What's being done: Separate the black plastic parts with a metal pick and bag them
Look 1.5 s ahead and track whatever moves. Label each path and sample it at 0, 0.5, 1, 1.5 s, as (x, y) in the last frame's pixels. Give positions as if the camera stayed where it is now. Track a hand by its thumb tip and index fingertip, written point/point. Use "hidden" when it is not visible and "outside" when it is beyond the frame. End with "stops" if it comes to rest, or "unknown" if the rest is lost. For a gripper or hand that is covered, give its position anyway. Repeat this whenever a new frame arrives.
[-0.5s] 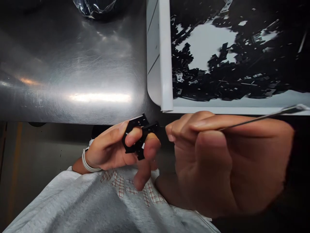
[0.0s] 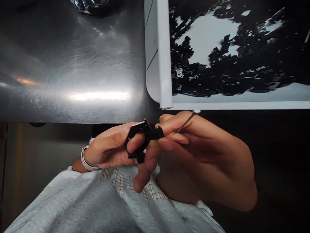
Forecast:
thin metal pick: (186, 122) (194, 114) (198, 121) (200, 117)
left hand: (133, 130)/(125, 157) (132, 125)/(130, 152) (140, 127)/(142, 156) (141, 125)/(138, 151)
right hand: (151, 139)/(155, 141) (162, 123)/(163, 121) (148, 129)/(158, 136) (142, 126)/(155, 141)

